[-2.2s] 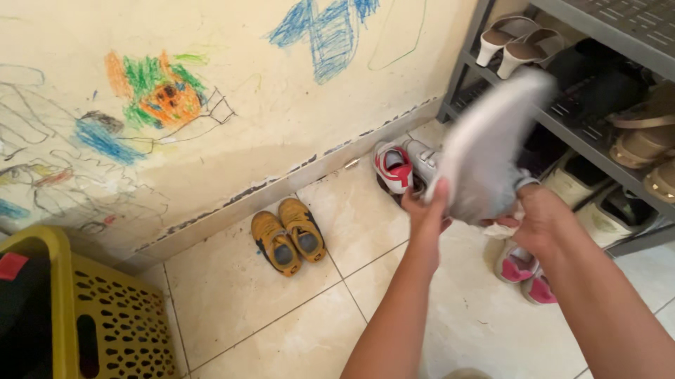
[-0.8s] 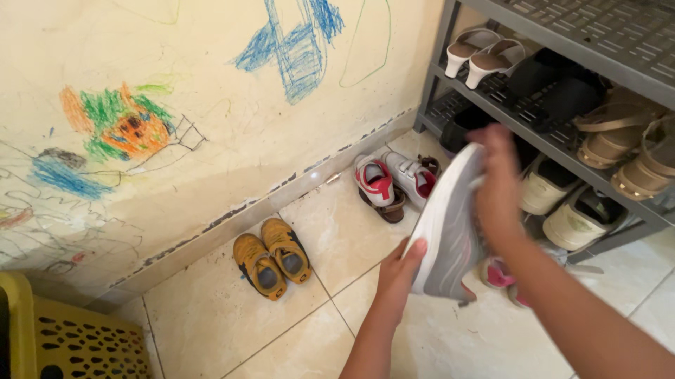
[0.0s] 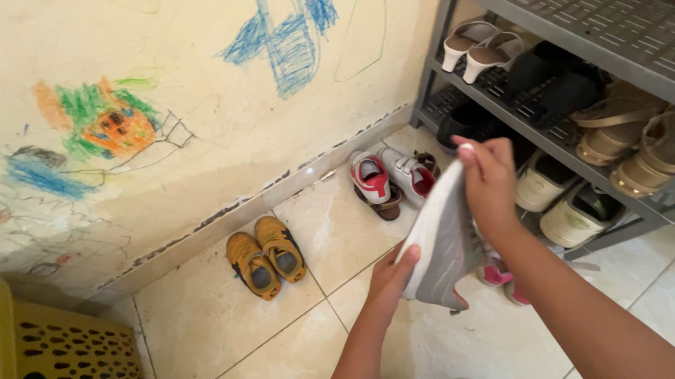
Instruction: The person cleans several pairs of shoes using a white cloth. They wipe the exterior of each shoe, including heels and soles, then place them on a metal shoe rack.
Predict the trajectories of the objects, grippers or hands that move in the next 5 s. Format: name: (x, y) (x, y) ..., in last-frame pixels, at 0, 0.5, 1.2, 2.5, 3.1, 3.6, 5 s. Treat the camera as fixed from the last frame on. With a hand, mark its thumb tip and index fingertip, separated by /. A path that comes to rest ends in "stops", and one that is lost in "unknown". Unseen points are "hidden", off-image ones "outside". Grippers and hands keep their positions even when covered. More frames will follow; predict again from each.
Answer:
grey sneaker with pink lining: (443, 240) (454, 218) (389, 199) (421, 243) (428, 194) (405, 205) (451, 189)
small white cloth: (465, 151) (479, 128) (494, 222) (436, 183) hidden hidden hidden
left hand: (415, 250)/(413, 246) (419, 217)/(429, 234) (381, 212)/(417, 207) (385, 250)/(427, 261) (399, 220)/(449, 233) (385, 223)/(430, 225) (408, 202)/(463, 221)
right hand: (465, 156)/(458, 143) (479, 137)/(483, 117) (500, 233)/(491, 211) (457, 182)/(450, 176) (463, 186)/(463, 184) (445, 222)/(434, 207) (484, 135)/(484, 136)

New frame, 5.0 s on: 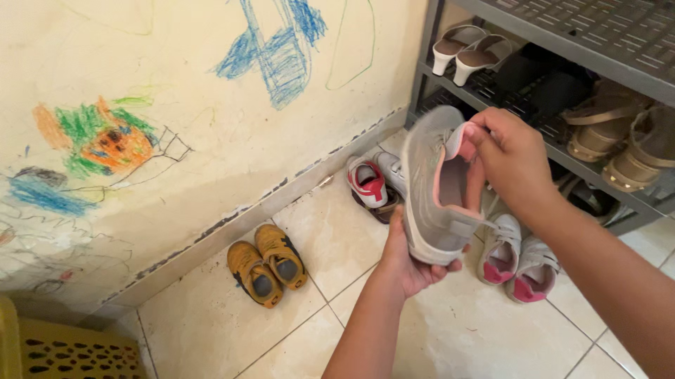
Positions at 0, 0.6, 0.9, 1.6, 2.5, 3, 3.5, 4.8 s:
grey sneaker with pink lining: (441, 187) (412, 207) (480, 173) (421, 233) (414, 259) stops
left hand: (401, 202)/(455, 218) (419, 189)/(385, 171) (400, 179)/(378, 149) (428, 258)/(404, 249) (414, 248)/(407, 237) (408, 243)/(408, 239) (439, 246)/(443, 241) (430, 248)/(436, 234)
right hand: (469, 133)/(470, 134) (461, 244)/(455, 218) (482, 215)/(477, 202) (445, 226)/(434, 219) (442, 255)/(447, 264) (440, 272)/(439, 268) (453, 219)/(445, 215) (437, 249)/(439, 246)

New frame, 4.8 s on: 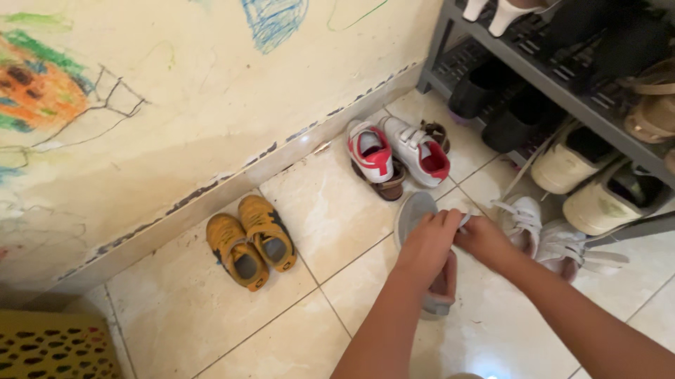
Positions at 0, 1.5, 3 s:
grey sneaker with pink lining: (424, 251) (424, 247) (432, 233)
left hand: (448, 239)/(456, 224) (443, 286)/(444, 281) (442, 276)/(432, 259)
right hand: (451, 238)/(452, 234) (464, 253)/(464, 249) (453, 258)/(456, 249)

